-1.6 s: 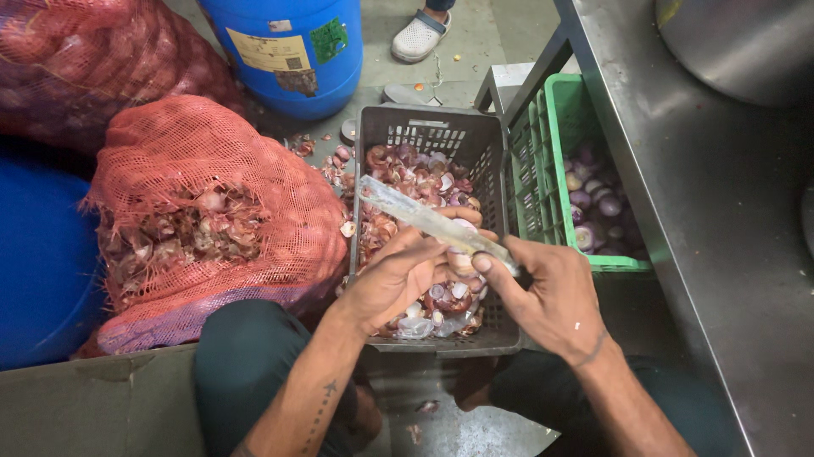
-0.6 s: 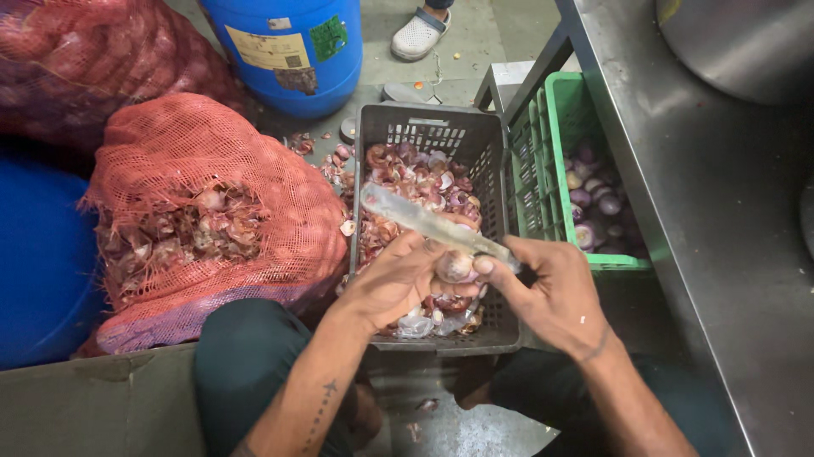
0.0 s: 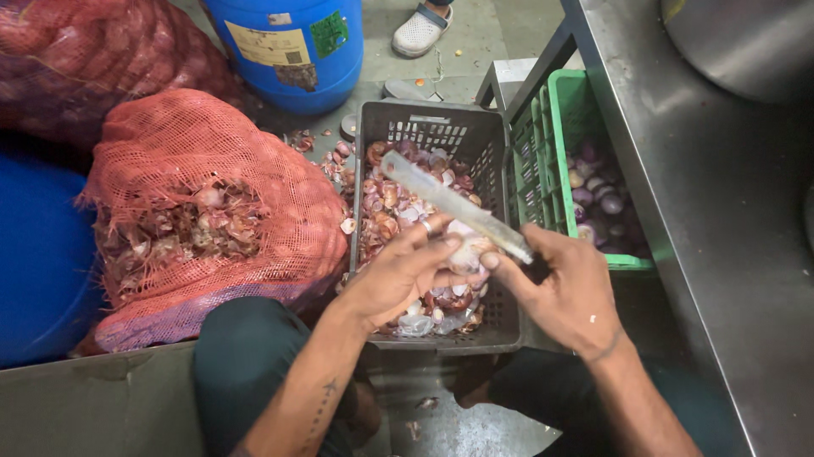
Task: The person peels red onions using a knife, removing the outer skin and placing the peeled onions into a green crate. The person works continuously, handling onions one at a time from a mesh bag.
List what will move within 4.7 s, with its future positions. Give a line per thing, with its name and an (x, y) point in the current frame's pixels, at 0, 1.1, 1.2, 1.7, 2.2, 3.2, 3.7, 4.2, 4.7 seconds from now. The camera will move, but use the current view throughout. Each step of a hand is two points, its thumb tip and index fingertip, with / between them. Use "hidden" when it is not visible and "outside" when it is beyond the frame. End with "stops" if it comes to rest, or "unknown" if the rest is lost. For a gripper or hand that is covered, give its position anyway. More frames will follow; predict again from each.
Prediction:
long steel knife: (466, 212) (493, 185) (466, 202) (489, 191) (477, 195) (480, 193) (522, 208) (528, 216) (525, 206)
pale purple onion: (466, 250) (459, 224) (467, 234) (458, 228) (473, 229) (481, 248) (472, 234) (470, 236) (456, 231)
left hand: (449, 239)/(472, 218) (438, 221)/(454, 204) (448, 230)/(465, 207) (441, 220)/(468, 218) (467, 245)/(471, 211) (488, 278)/(477, 232) (463, 241)/(480, 222) (480, 247)/(482, 218) (449, 232)/(460, 227)
right hand: (491, 261)/(527, 265) (487, 262)/(513, 233) (486, 257)/(498, 234) (517, 254)/(522, 228) (487, 255)/(496, 222) (498, 270)/(493, 245) (511, 253)/(500, 233) (497, 253)/(493, 228) (500, 248)/(507, 248)

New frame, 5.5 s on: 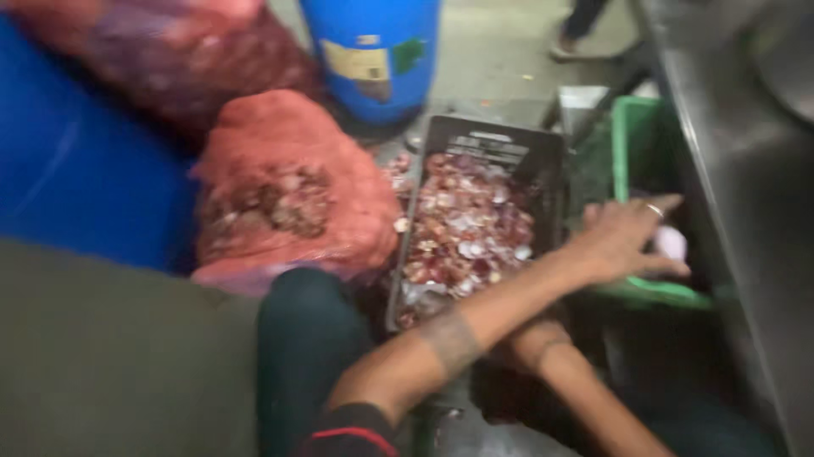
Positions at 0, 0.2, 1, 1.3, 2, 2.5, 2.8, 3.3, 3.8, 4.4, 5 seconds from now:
long steel knife: (495, 308) (485, 324) (470, 331) (469, 328) (501, 234) (516, 221) (521, 217) (488, 221) (525, 208) (504, 197) (524, 191)
red onion with brownish skin: hidden hidden hidden hidden (423, 237) (485, 249) (480, 243) (473, 252) (480, 248) (483, 237) (499, 252)
left hand: (694, 276)/(680, 192) (530, 249)/(536, 234) (297, 172)/(289, 156) (302, 172)/(292, 164) (413, 218)/(436, 220) (489, 280)/(484, 228) (488, 265)/(486, 220) (471, 251)/(481, 225) (485, 260)/(491, 230) (481, 265)/(487, 217) (493, 283)/(498, 228)
right hand: (484, 333)/(488, 303) (517, 348)/(512, 329) (484, 363)/(496, 332) (480, 359)/(495, 331) (501, 283)/(511, 275) (503, 261)/(505, 248) (510, 257)/(511, 257) (490, 270)/(493, 236) (515, 246)/(516, 247) (518, 247)/(520, 260) (512, 252)/(510, 237)

